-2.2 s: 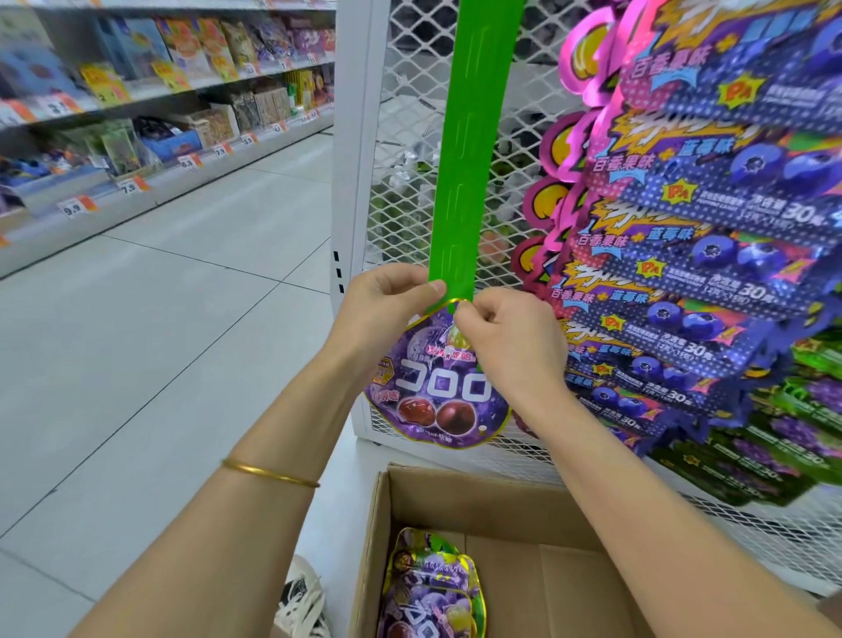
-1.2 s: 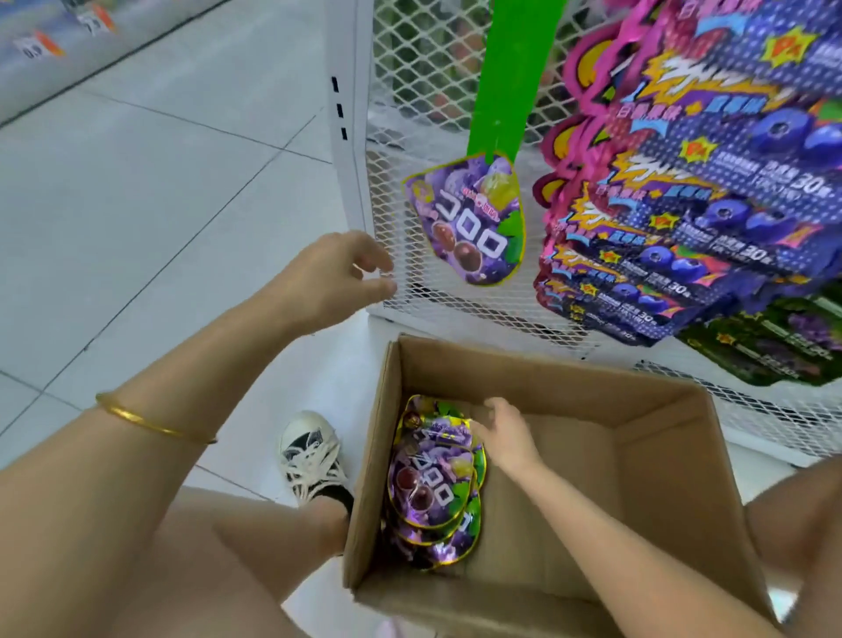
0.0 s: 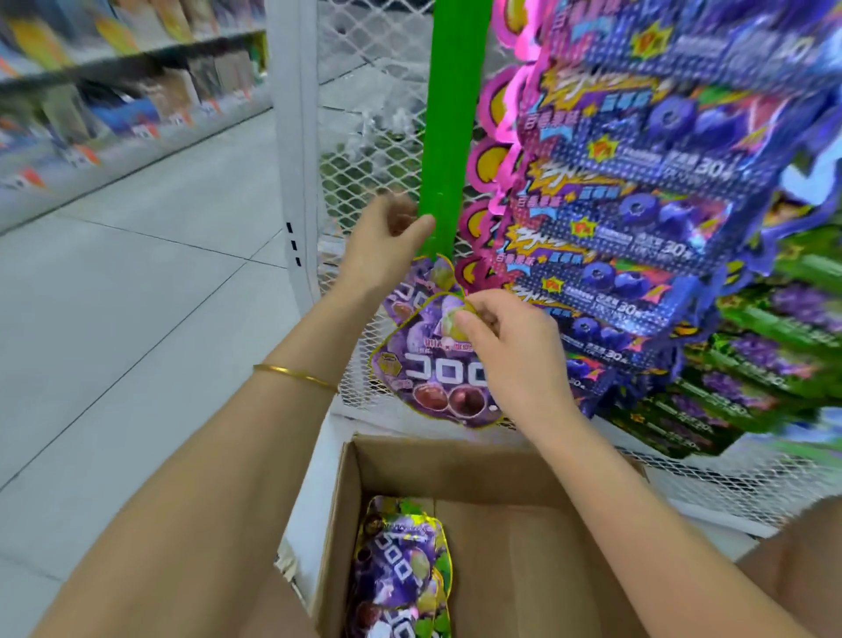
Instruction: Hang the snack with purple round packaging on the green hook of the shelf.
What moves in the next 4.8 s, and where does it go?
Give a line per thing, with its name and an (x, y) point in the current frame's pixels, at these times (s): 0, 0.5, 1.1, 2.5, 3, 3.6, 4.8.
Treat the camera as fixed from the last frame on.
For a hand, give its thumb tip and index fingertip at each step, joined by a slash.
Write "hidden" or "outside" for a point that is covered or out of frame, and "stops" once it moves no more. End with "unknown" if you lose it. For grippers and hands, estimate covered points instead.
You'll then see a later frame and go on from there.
purple round grape candy pouch: (438, 366) (402, 324) (385, 325) (398, 321) (386, 330) stops
violet grape-cluster candy pouch: (399, 559) (399, 559) (399, 559) (399, 559) (392, 557) (404, 496) (432, 270)
left hand: (430, 214)/(419, 204) (422, 199)/(417, 235) (406, 202)/(402, 234) (389, 278)/(393, 257) (346, 409)/(343, 376) (355, 359)/(350, 335) (436, 124)/(422, 180)
right hand: (455, 306)/(454, 314) (439, 256)/(435, 275) (426, 236)/(433, 272) (447, 338)/(464, 289) (414, 568)/(429, 560) (424, 478)/(419, 478) (456, 158)/(467, 202)

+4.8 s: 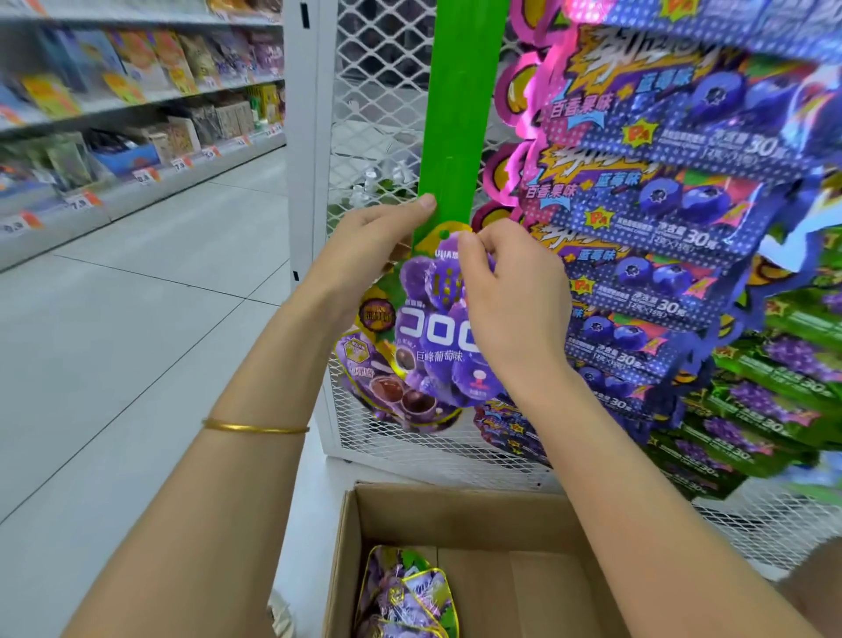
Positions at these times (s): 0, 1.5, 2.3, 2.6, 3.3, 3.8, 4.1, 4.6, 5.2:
violet grape-cluster candy pouch: (445, 326) (428, 330) (424, 364) stops
purple round grape candy pouch: hidden hidden outside (405, 591) (484, 350) (463, 264) (444, 252) (445, 269) (434, 270)
left hand: (447, 192)/(430, 236) (405, 303)/(411, 274) (362, 466)/(356, 423) (389, 521)/(390, 484) (437, 221)/(430, 208) (454, 118)/(446, 157) (453, 115)/(461, 136) (443, 115)/(440, 131) (398, 285)/(369, 234)
right hand: (465, 221)/(475, 260) (474, 341)/(484, 288) outside (426, 573)/(429, 565) (486, 317)/(491, 284) (488, 218)/(483, 157) (484, 196)/(468, 132) (478, 216)/(464, 156) (488, 409)/(472, 362)

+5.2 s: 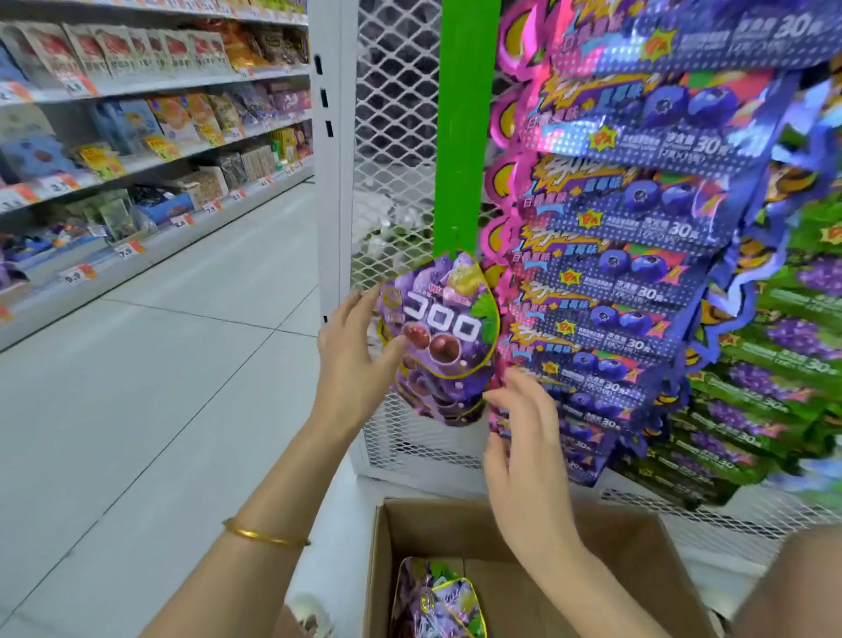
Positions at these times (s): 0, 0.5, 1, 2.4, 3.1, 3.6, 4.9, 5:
purple round grape candy pouch: (441, 320) (434, 357) stops
purple round grape candy pouch: hidden outside (435, 624) (450, 262) (449, 276) hidden (432, 319) (432, 319)
purple round grape candy pouch: hidden hidden outside hidden hidden outside (467, 341) (470, 314)
left hand: (412, 333)/(386, 289) (407, 477)/(405, 439) (420, 490)/(419, 460) (447, 146)/(459, 147) (403, 291)/(393, 246) (417, 507)/(414, 479) (419, 192)/(409, 173) (435, 148)/(418, 130)
right hand: (493, 433)/(477, 394) outside/(470, 626) outside/(470, 629) (475, 193)/(461, 154) (489, 326)/(481, 280) outside (486, 291)/(478, 271) (495, 257)/(488, 215)

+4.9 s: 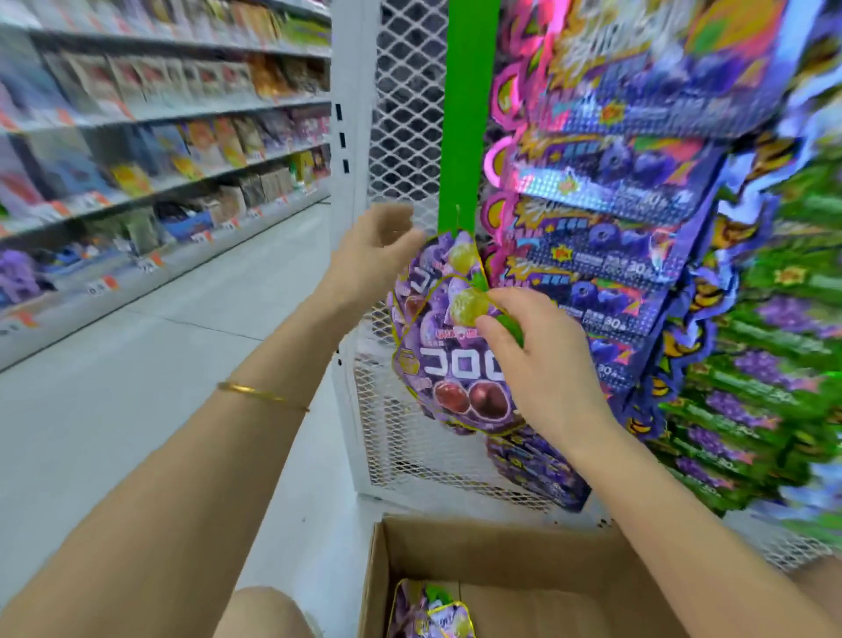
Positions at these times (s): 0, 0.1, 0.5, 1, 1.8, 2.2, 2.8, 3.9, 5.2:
purple round grape candy pouch: (463, 362) (466, 335) (464, 268) (447, 240) (445, 265) (436, 293) stops
purple round grape candy pouch: hidden hidden hidden hidden hidden outside outside (508, 187) (445, 204)
left hand: (423, 229)/(415, 211) (438, 191)/(424, 174) (456, 136)/(459, 148) (458, 132)/(444, 128) (424, 246)/(423, 206) (434, 490)/(426, 463) (414, 508)/(420, 484) (452, 79)/(447, 87) (422, 200)/(409, 154)
right hand: (478, 317)/(472, 300) (486, 288)/(481, 252) (490, 210)/(478, 172) (482, 174)/(469, 136) (479, 282)/(466, 237) (467, 603)/(467, 569) (439, 635)/(442, 636) (503, 135)/(498, 70) (477, 275)/(465, 246)

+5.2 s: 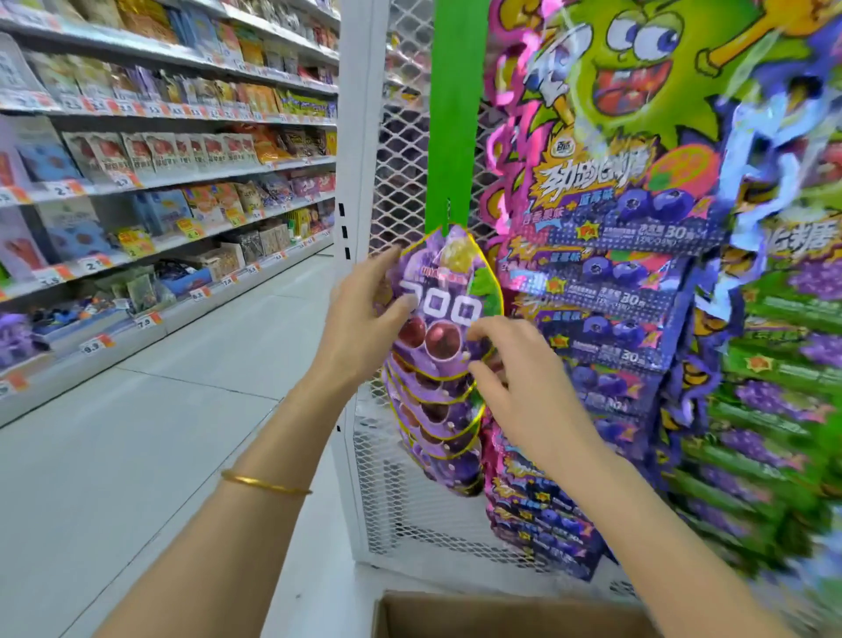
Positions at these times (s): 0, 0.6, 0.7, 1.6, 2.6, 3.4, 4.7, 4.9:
purple round grape candy pouch: hidden outside outside (454, 552) (474, 223) (452, 252) hidden hidden
left hand: (419, 292)/(406, 248) (410, 569)/(412, 539) (411, 577)/(412, 552) (442, 514)/(419, 515) (457, 119)/(446, 144) (434, 201)/(442, 184) (424, 583)/(420, 564) (434, 589)/(429, 567)
right hand: (473, 361)/(460, 335) outside outside (464, 513)/(488, 524) (485, 136)/(484, 122) (474, 206)/(480, 180) outside outside

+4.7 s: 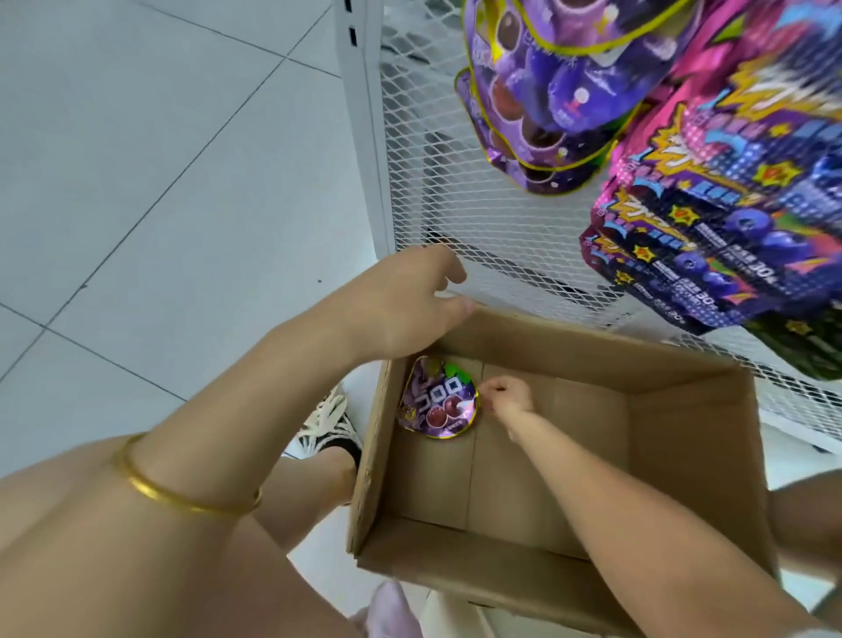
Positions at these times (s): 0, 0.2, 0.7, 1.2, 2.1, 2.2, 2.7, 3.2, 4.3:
purple round grape candy pouch: (438, 397) (438, 397) (434, 402) (510, 345) hidden hidden hidden hidden hidden
left hand: (478, 291)/(471, 268) (492, 301)/(485, 274) (443, 317)/(438, 300) (481, 320)/(451, 317) unknown
right hand: (480, 394)/(479, 390) (477, 396)/(483, 387) (442, 404)/(463, 391) (553, 353)/(550, 326) unknown

